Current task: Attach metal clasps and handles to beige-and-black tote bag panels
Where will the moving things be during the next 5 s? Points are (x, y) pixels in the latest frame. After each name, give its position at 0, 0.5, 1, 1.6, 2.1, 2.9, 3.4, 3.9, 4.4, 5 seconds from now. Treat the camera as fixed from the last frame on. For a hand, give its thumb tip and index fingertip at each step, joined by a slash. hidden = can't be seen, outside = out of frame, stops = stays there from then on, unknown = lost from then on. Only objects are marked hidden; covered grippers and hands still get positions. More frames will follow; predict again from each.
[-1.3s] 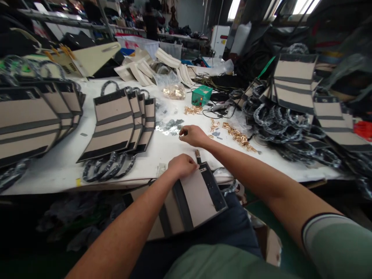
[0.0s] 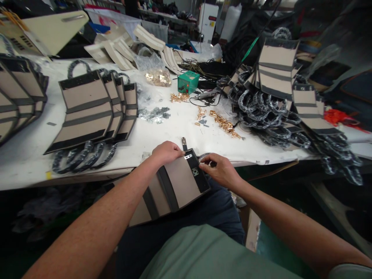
beige-and-black tote bag panel: (167, 188) (168, 187) (166, 181) (162, 183) (162, 182) (162, 180) (162, 180) (164, 178) (161, 183) (159, 184)
hand tool with wrapped handle: (212, 164) (216, 202) (216, 201) (213, 202) (213, 201) (211, 199) (211, 198) (211, 196) (224, 178) (199, 154)
left hand: (184, 153)/(179, 157) (182, 152)/(180, 156) (200, 198)/(197, 169) (198, 198)/(195, 171) (197, 196)/(195, 170) (196, 193)/(194, 169) (196, 191)/(194, 171) (197, 188)/(196, 169) (197, 191)/(194, 170) (198, 194)/(194, 169)
right hand: (201, 166)/(202, 165) (204, 179)/(206, 185) (205, 173)/(206, 182) (202, 175)/(204, 183) (203, 175)/(204, 184) (202, 173)/(203, 180) (202, 172)/(202, 179) (203, 169)/(203, 177) (228, 154)/(228, 168) (208, 133)/(207, 145)

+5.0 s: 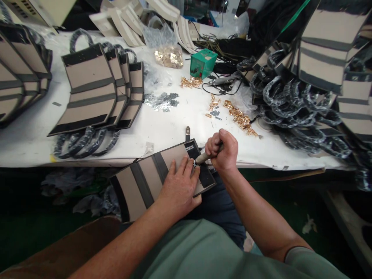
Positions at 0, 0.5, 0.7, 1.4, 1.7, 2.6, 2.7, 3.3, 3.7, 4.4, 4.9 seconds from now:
beige-and-black tote bag panel: (160, 180) (156, 181) (157, 182) (155, 185) (156, 180) (151, 199) (171, 209) hidden (240, 212) (221, 178) (219, 178)
hand tool with wrapped handle: (207, 154) (200, 160) (205, 157) (196, 162) (198, 161) hidden hidden hidden hidden hidden (205, 156)
square silver backing plate: (195, 164) (195, 163) (196, 165) (195, 165) (195, 164) hidden hidden hidden (204, 194) (190, 164) (192, 163)
left hand: (201, 195)/(200, 168) (199, 196)/(199, 169) (198, 196)/(199, 169) (199, 196)/(198, 167) (198, 196)/(199, 169) (188, 197)/(190, 181) (182, 203)/(187, 185) unknown
right hand: (222, 130)/(218, 145) (198, 144)/(202, 161) (207, 140)/(208, 158) (182, 156)/(195, 170) (193, 149)/(202, 168) (203, 200)/(203, 191) (204, 225)/(200, 219) unknown

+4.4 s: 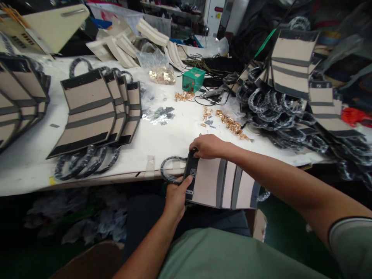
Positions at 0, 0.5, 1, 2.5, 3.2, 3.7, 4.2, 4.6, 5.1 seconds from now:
beige-and-black tote bag panel: (222, 182) (221, 182) (224, 174) (228, 185) (229, 183) (226, 184) (222, 181) stops
hand tool with wrapped handle: hidden (206, 163) (195, 165) (211, 153) (211, 151) (233, 167) (228, 168) (227, 167) hidden
left hand: (194, 176)/(194, 176) (194, 173)/(194, 174) (193, 172)/(192, 173) (195, 175)/(194, 175) (193, 181)/(191, 165) (198, 171)/(195, 154) (195, 168)/(193, 153) (194, 169)/(195, 154) (196, 171)/(193, 153)
right hand: (197, 156)/(192, 152) (219, 145)/(221, 157) (183, 163)/(192, 171) (197, 153)/(201, 158) (200, 156)/(197, 151) (204, 159)/(203, 161) (202, 159)/(200, 159) (200, 161)/(197, 157) (213, 131)/(211, 128)

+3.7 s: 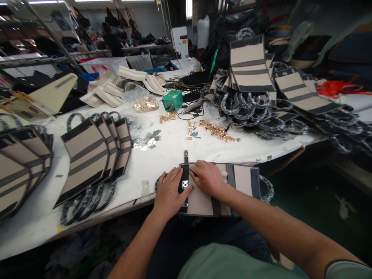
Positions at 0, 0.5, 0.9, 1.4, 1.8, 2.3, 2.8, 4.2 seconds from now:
beige-and-black tote bag panel: (218, 192) (214, 190) (214, 192) (212, 191) (213, 190) (213, 191) (210, 192) (211, 194)
narrow silver backing plate: hidden hidden hidden (197, 138) (196, 137) (195, 136) (180, 167) (181, 169)
right hand: (192, 172)/(193, 174) (191, 173)/(190, 173) (190, 176)/(188, 171) (196, 143)/(195, 141) (199, 139)/(198, 139) (198, 139)/(197, 139) (185, 168)/(182, 169) (187, 169)/(184, 170)

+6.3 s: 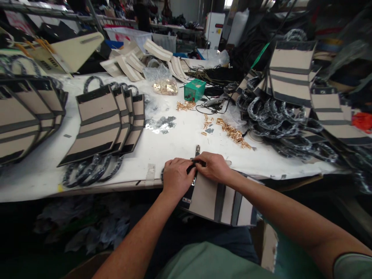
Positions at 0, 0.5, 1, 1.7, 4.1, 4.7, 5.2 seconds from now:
beige-and-black tote bag panel: (220, 198) (204, 187) (202, 188) (221, 201) (222, 199) (219, 194) (220, 196)
hand tool with wrapped handle: (226, 163) (226, 163) (226, 163) (226, 163) (206, 152) (203, 153) (208, 156)
left hand: (194, 169)/(196, 166) (196, 175)/(194, 174) (196, 175)/(194, 172) (191, 169)/(194, 163) stops

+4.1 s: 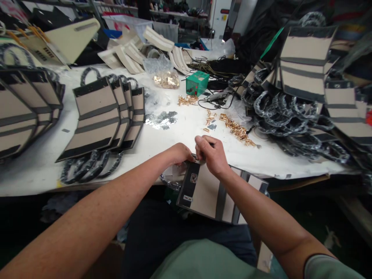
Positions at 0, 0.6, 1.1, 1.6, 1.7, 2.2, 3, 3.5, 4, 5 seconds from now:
beige-and-black tote bag panel: (221, 195) (219, 191) (220, 193) (220, 194) (220, 195) (220, 196) (219, 190) (220, 194) (225, 199) outside
hand tool with wrapped handle: (206, 147) (203, 148) (208, 151) (196, 147) (201, 148) (203, 149) (203, 147) (215, 154) (227, 168) (190, 178)
square silver backing plate: (194, 178) (193, 175) (193, 177) (193, 178) (193, 178) (193, 179) (193, 175) (193, 178) (197, 188) hidden
narrow silver backing plate: (196, 162) (194, 158) (197, 161) (196, 161) (196, 162) (196, 163) (197, 162) (197, 161) (206, 169) outside
right hand: (197, 136)/(201, 151) (204, 135)/(205, 154) (202, 135)/(205, 152) (182, 143)/(191, 157) (187, 142)/(195, 157) (194, 139)/(199, 154) (196, 139)/(200, 155) (202, 143)/(203, 158) (218, 174)/(218, 168) (165, 157)/(169, 165)

